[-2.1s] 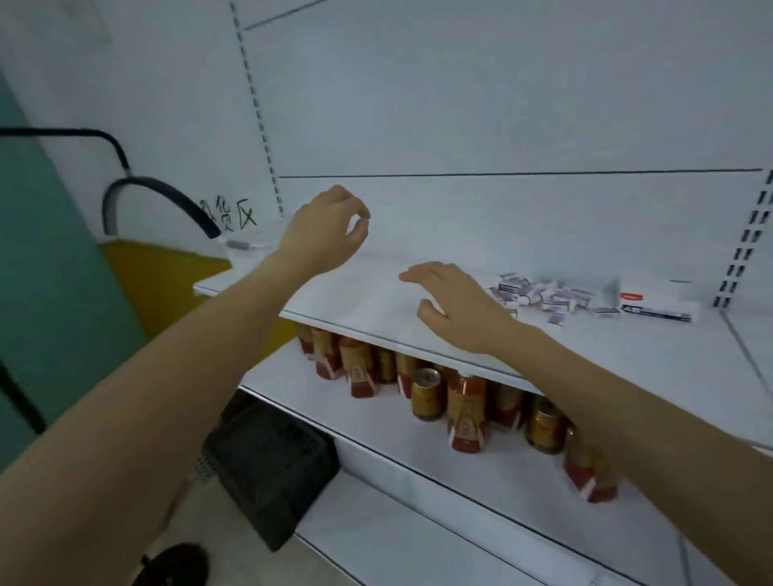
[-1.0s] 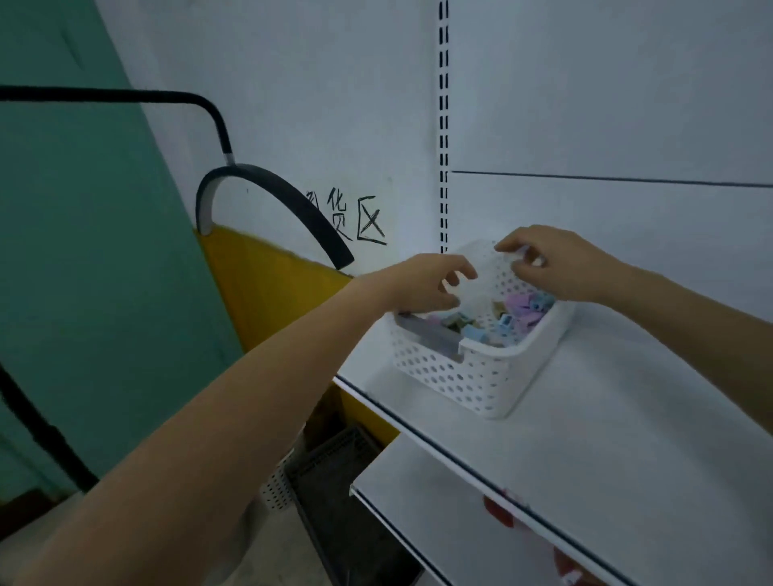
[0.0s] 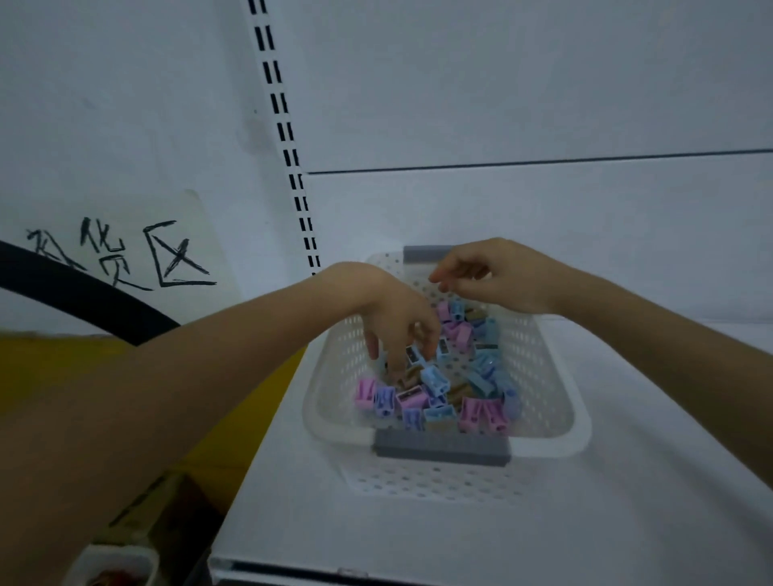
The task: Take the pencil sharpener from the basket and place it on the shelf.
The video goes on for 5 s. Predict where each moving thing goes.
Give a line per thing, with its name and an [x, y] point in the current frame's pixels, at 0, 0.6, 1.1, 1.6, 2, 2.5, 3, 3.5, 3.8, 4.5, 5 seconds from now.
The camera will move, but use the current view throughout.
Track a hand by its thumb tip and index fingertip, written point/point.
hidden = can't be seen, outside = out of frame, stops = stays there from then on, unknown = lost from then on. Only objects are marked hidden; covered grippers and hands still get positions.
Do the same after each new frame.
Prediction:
light blue pencil sharpeners: [413, 355] [409, 351] [414, 331] [391, 277] [411, 284] [411, 273] [545, 211] outside outside outside hidden
periwinkle blue pencil sharpener: [435, 379] [435, 379] [435, 379] [435, 379] [430, 364] [429, 354] [655, 288] outside hidden outside hidden
left hand: [403, 366]/[431, 349] [392, 377]/[422, 355] [400, 337]/[424, 330] [386, 288]/[406, 279] [410, 296]/[424, 284] [416, 286]/[423, 269] [539, 234]/[561, 208] outside outside outside outside
right hand: [448, 282]/[427, 279] [444, 288]/[427, 287] [451, 289]/[433, 287] [433, 359]/[406, 330] [428, 385]/[385, 362] [427, 372]/[405, 356] [644, 317]/[630, 286] outside unknown

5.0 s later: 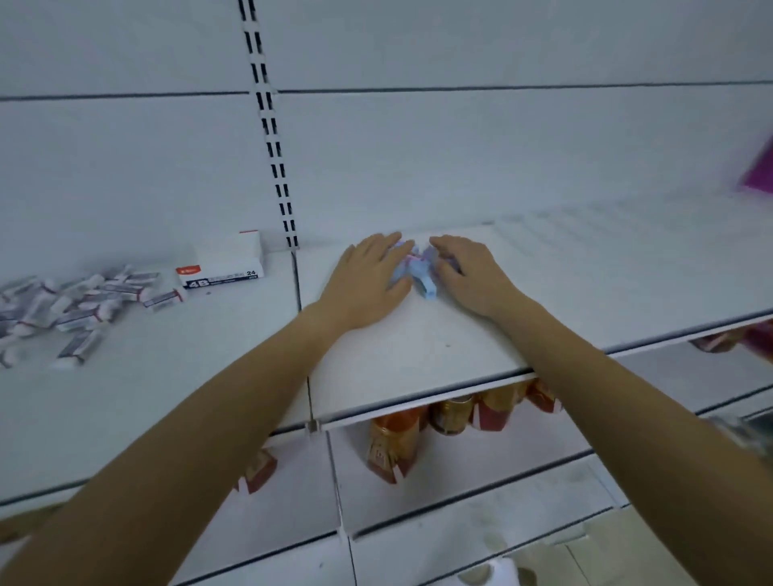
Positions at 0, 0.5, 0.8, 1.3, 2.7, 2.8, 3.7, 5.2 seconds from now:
left hand: [412, 278]/[405, 255] [400, 259]/[376, 234] [387, 251]/[365, 241] outside outside outside outside outside
right hand: [427, 259]/[429, 245] [421, 266]/[414, 246] [405, 259]/[400, 234] outside outside outside outside outside

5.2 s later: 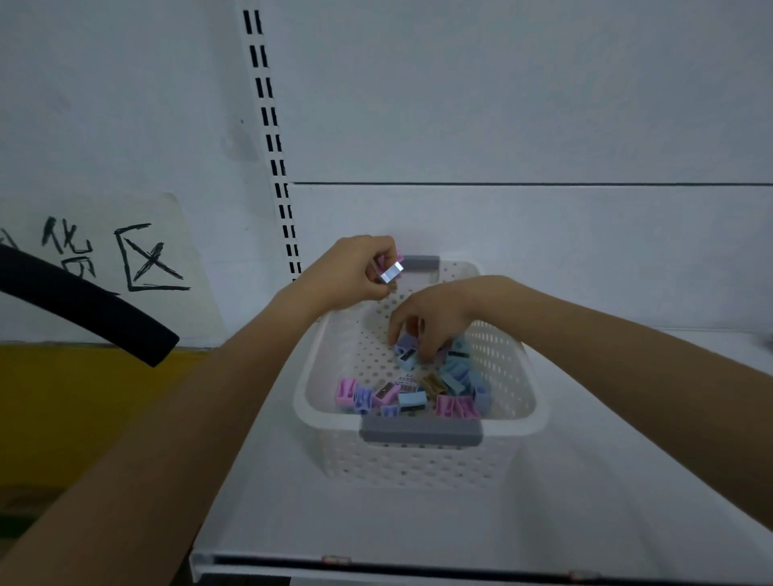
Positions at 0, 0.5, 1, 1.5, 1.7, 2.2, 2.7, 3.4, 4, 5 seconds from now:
pink and blue pencil sharpeners: [389, 269] [391, 272] [389, 272] [390, 270] [387, 265] [618, 258] outside outside hidden hidden
blue and lilac pencil sharpeners: [407, 352] [415, 352] [412, 350] [411, 340] [426, 296] [697, 318] outside outside outside hidden
left hand: [394, 287]/[393, 274] [394, 286]/[391, 275] [391, 284]/[389, 274] [389, 282]/[390, 271] [389, 281]/[389, 267] [617, 277]/[623, 260] outside outside outside outside
right hand: [413, 361]/[386, 342] [424, 352]/[407, 349] [402, 372]/[394, 356] [408, 355]/[396, 341] [424, 315]/[408, 297] [705, 348]/[689, 326] outside outside outside outside

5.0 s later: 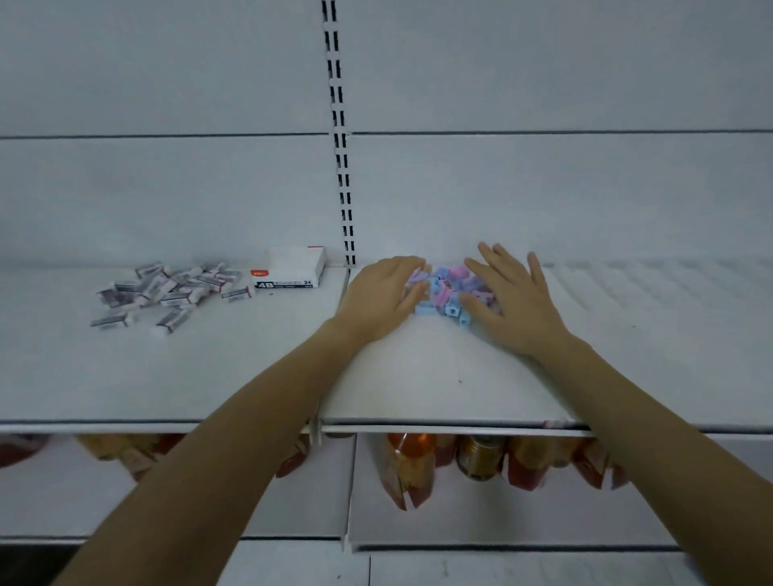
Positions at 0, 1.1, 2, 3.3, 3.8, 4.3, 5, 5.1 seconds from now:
left hand: [426, 283]/[416, 269] outside outside outside outside outside outside outside
right hand: [458, 290]/[465, 254] outside outside outside outside outside outside outside

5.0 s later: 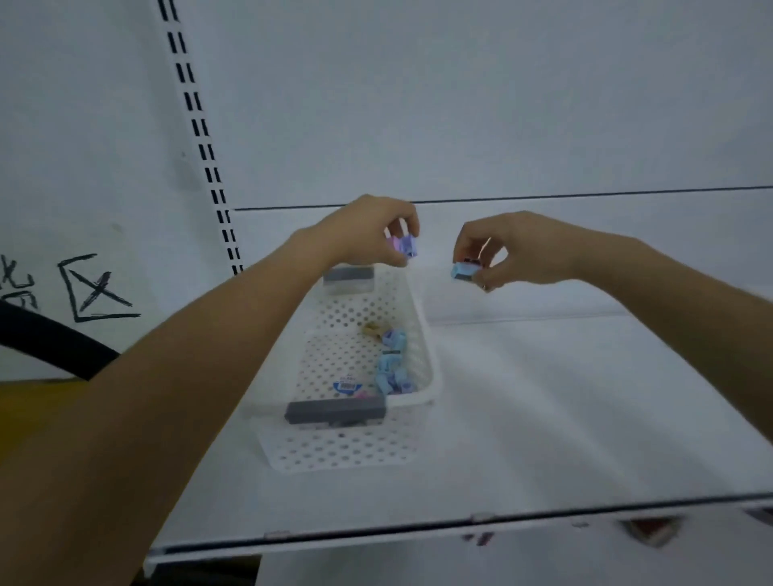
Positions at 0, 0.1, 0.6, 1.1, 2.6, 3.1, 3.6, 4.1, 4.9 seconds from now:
pink and purple pencil sharpeners: [403, 245] [458, 243] outside outside hidden hidden hidden hidden hidden
light blue and pink pencil sharpeners: [465, 269] [522, 282] outside outside hidden hidden hidden hidden hidden
left hand: [408, 262]/[417, 238] [458, 257]/[468, 235] outside outside outside outside outside [766, 474]/[687, 413] [287, 329]/[282, 307]
right hand: [477, 283]/[461, 270] [535, 294]/[520, 281] outside outside outside outside outside outside [366, 308]/[331, 279]

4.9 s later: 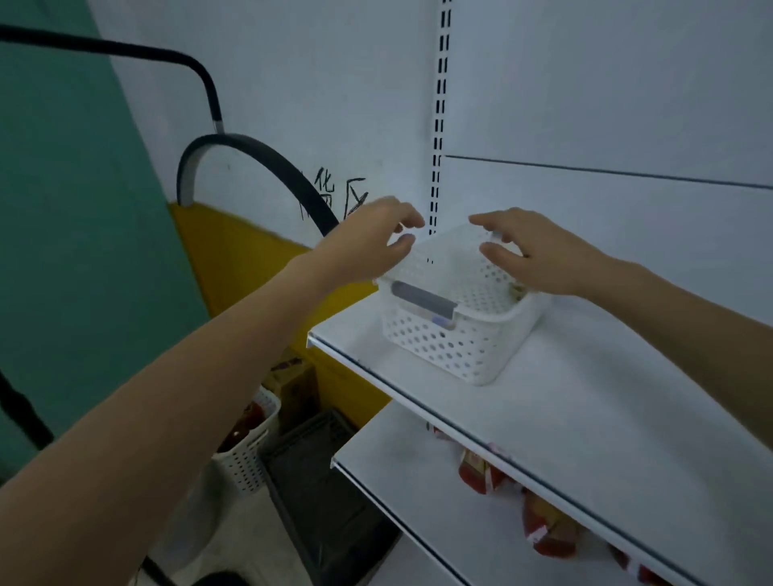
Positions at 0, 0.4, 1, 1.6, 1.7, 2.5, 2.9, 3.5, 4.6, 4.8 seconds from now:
brown and lilac pencil sharpeners: [517, 291] [517, 291] [520, 294] [511, 275] [509, 272] [497, 247] [494, 243] [498, 238] [498, 225] [515, 211]
sky blue pencil sharpeners: hidden [515, 314] [515, 314] [515, 314] [515, 314] [515, 314] [509, 307] [496, 302] [491, 261] [529, 230]
left hand: [414, 231]/[422, 220] [466, 276]/[492, 259] [510, 299]/[535, 297] [508, 299]/[529, 292] [511, 301]/[544, 298] [489, 259]/[491, 254] [493, 251]/[492, 245] [498, 242]/[495, 239] [498, 231]/[497, 228] [520, 216]/[512, 212]
right hand: [482, 242]/[470, 214] [527, 233]/[522, 211] [549, 236]/[549, 218] [550, 235]/[547, 223] [549, 233]/[547, 223] [510, 259]/[506, 248] [506, 318]/[497, 305] [483, 310]/[484, 295] [485, 278]/[481, 258] [520, 254]/[512, 226]

